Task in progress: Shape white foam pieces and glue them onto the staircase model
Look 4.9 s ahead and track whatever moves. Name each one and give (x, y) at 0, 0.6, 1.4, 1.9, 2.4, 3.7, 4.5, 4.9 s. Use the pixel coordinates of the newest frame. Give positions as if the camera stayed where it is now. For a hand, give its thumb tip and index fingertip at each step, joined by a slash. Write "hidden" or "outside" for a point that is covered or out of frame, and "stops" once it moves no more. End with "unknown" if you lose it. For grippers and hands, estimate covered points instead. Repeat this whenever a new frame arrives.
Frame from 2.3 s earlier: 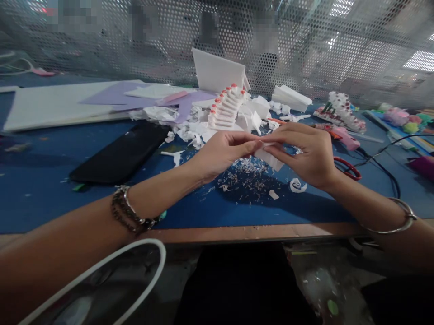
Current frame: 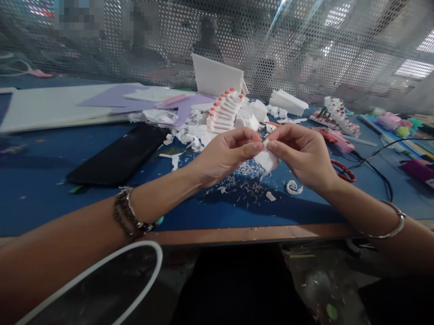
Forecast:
thin white foam strip: (267, 158) (268, 157) (270, 149) (263, 152) (264, 147) (272, 153) (273, 153) (272, 146)
left hand: (266, 146)/(259, 146) (266, 148)/(267, 147) (260, 144)/(260, 149) (264, 147)/(262, 155) (266, 151)/(265, 151) (263, 145)/(264, 138) (266, 148)/(264, 148) (263, 146)/(256, 151)

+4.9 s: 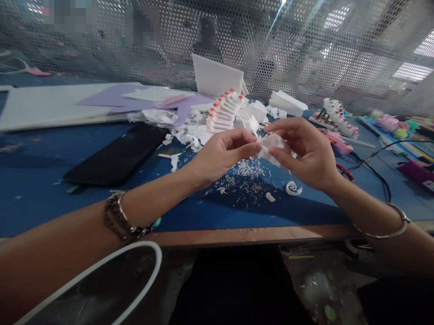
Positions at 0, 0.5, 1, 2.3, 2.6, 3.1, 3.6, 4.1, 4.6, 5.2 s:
thin white foam strip: (271, 147) (265, 152) (264, 151) (271, 157) (269, 151) (271, 148) (264, 144) (264, 141) (266, 154) (261, 135)
left hand: (263, 147)/(256, 151) (263, 151)/(258, 156) (266, 151)/(259, 156) (265, 149)/(268, 147) (259, 142)/(262, 143) (262, 145)/(262, 152) (262, 143)/(264, 143) (253, 140)/(254, 133) (263, 159)/(261, 152) (240, 119)/(235, 123)
right hand: (270, 150)/(263, 136) (274, 154)/(263, 151) (271, 150)/(271, 150) (269, 150)/(274, 146) (275, 146)/(272, 144) (273, 154)/(264, 148) (275, 151)/(266, 148) (277, 151)/(268, 135) (274, 160)/(259, 138) (268, 151)/(269, 153)

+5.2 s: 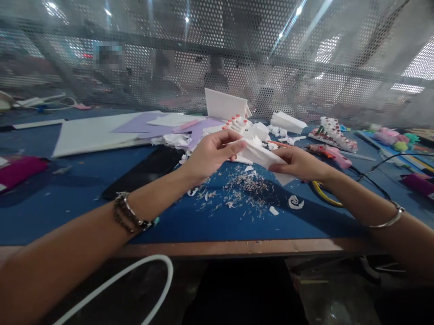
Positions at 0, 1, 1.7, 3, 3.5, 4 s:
thin white foam strip: (263, 156) (259, 171) (269, 143) (257, 168) stops
left hand: (246, 145)/(242, 147) (260, 174)/(257, 147) (269, 149)/(268, 148) (265, 201)/(273, 184) (259, 197)/(256, 197) (254, 193)/(251, 196)
right hand: (270, 169)/(271, 170) (274, 158)/(270, 167) (284, 133)/(274, 138) (269, 183)/(265, 186) (268, 196)/(263, 195) (259, 192)/(260, 193)

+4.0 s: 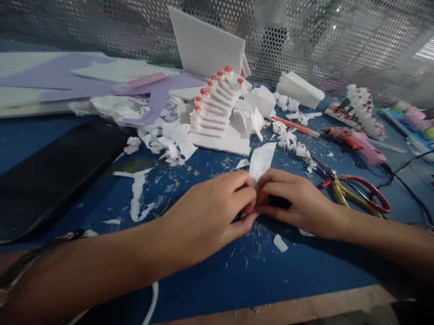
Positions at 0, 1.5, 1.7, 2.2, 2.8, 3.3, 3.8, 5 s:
thin white foam strip: (260, 164) (260, 167) (259, 167) (259, 165) (260, 167) (258, 157) (271, 143) (273, 141)
left hand: (252, 211)/(246, 214) (243, 199)/(248, 197) (250, 207)/(249, 201) (249, 198)/(244, 202) (248, 205)/(248, 203) (259, 188)/(249, 190) (270, 130)/(264, 144) (271, 126)/(272, 135)
right hand: (260, 209)/(261, 208) (261, 210)/(260, 207) (262, 207)/(260, 206) (260, 203)/(259, 204) (266, 207)/(260, 207) (267, 183)/(263, 187) (275, 128)/(268, 115) (281, 136)/(269, 128)

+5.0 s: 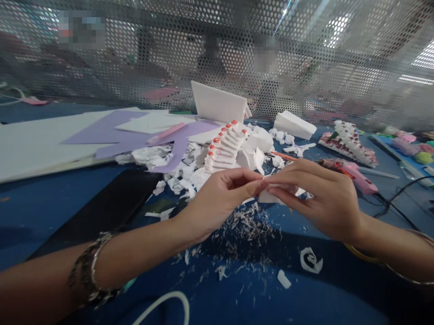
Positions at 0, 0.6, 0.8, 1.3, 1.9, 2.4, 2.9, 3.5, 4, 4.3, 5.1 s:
thin white foam strip: (270, 195) (268, 189) (268, 191) (269, 192) (284, 197) (282, 206) (286, 195) (282, 199) (271, 191) stops
left hand: (268, 183)/(270, 188) (267, 186)/(270, 188) (268, 188)/(272, 192) (273, 198)/(271, 196) (273, 195)/(270, 195) (277, 200)/(265, 194) (276, 196)/(276, 193) (271, 190)/(270, 190) (271, 189)/(269, 194) (272, 192)/(269, 195) (272, 199)/(276, 197)
right hand: (276, 192)/(266, 187) (281, 195)/(268, 187) (281, 195)/(271, 192) (275, 192)/(277, 191) (277, 188)/(278, 188) (278, 197)/(273, 196) (275, 192)/(279, 192) (276, 197)/(267, 186) unknown

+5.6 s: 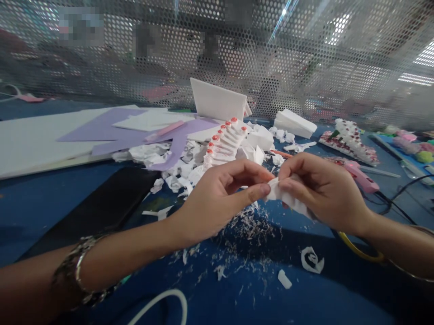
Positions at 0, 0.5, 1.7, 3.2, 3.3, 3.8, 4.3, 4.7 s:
thin white foam strip: (283, 194) (280, 197) (273, 190) (287, 193) (289, 194) (286, 200) (289, 200) (286, 191)
left hand: (272, 189)/(272, 183) (272, 188)/(270, 187) (267, 181)/(266, 193) (269, 191)/(284, 189) (270, 190)/(281, 189) (272, 188)/(271, 192) (276, 198)/(284, 194) (267, 186)/(272, 180)
right hand: (279, 183)/(279, 183) (276, 189)/(278, 188) (279, 197)/(268, 183) (284, 189)/(285, 189) (285, 186)/(286, 185) (275, 192)/(279, 188) (273, 193)/(286, 192) (279, 191)/(277, 169)

